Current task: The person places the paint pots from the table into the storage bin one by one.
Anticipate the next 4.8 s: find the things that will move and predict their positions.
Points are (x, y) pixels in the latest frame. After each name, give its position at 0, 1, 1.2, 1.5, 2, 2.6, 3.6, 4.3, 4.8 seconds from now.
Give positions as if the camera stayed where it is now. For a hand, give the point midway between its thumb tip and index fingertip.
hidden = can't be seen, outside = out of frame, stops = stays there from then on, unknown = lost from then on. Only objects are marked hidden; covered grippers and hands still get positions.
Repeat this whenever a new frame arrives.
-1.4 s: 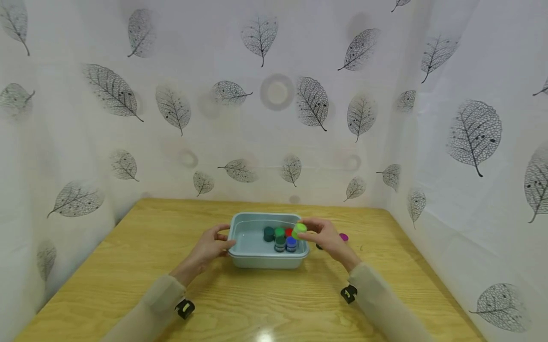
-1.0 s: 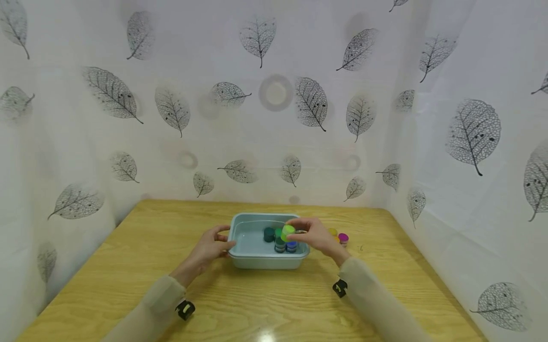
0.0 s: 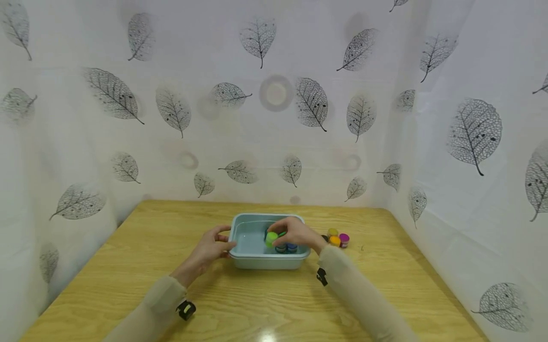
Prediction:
right hand: (269, 239) (267, 244) (266, 244) (267, 243) (268, 238) (276, 226) (306, 222) (332, 230) (342, 235)

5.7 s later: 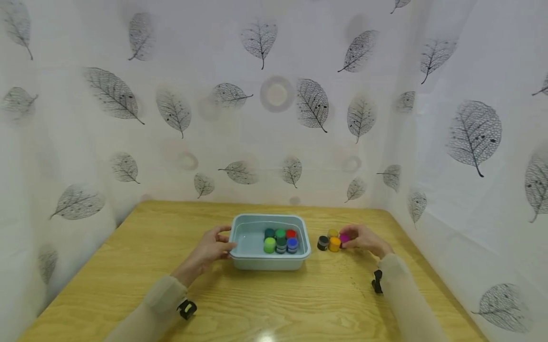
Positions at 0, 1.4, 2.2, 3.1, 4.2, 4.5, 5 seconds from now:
magenta paint pot: (344, 240) (332, 228) (309, 227) (276, 232) (258, 235) stops
right hand: (341, 241) (329, 229) (305, 226) (272, 233) (256, 235) stops

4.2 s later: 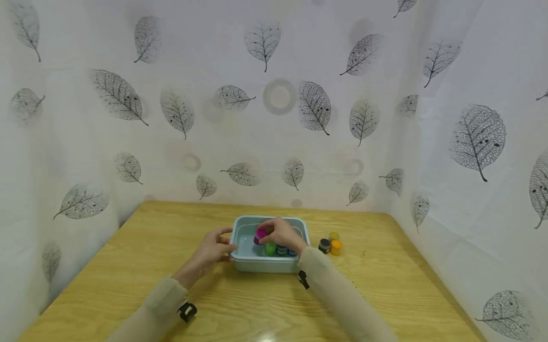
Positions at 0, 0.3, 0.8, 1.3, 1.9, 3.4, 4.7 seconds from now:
right hand: (257, 237) (257, 238) (258, 238) (259, 238) (261, 234) (275, 227) (323, 228)

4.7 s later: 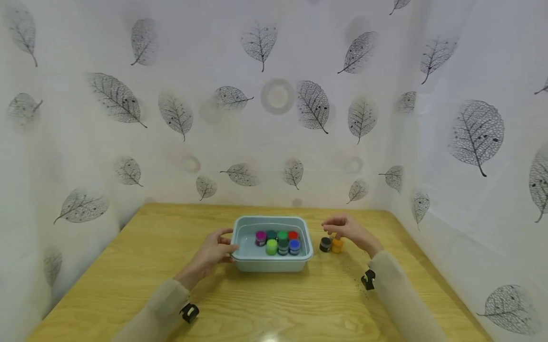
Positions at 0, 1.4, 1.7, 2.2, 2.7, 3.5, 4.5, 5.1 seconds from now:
orange paint pot: (337, 245) (338, 246) (337, 248) (336, 243) (329, 233) (297, 228) (269, 234) (262, 238)
right hand: (324, 227) (336, 247) (336, 249) (336, 242) (328, 232) (294, 227) (266, 233) (259, 237)

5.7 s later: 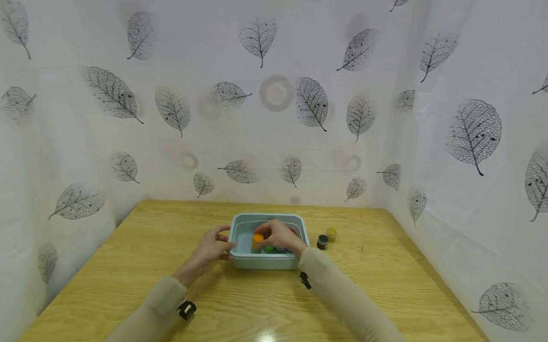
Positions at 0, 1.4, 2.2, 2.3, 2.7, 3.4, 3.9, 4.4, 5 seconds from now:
right hand: (255, 240) (254, 243) (258, 239) (260, 239) (266, 235) (290, 225) (306, 223) (319, 232) (321, 238)

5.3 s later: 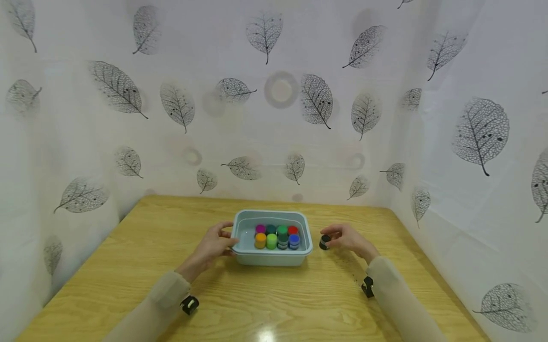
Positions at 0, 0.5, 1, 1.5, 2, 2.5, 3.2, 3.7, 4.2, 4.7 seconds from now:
black paint pot: (325, 241) (324, 243) (322, 232) (318, 223) (307, 220) (292, 225) (274, 230) (261, 234) (254, 234) (249, 233)
right hand: (324, 239) (323, 242) (320, 231) (315, 222) (303, 219) (287, 225) (269, 230) (256, 234) (250, 232) (246, 232)

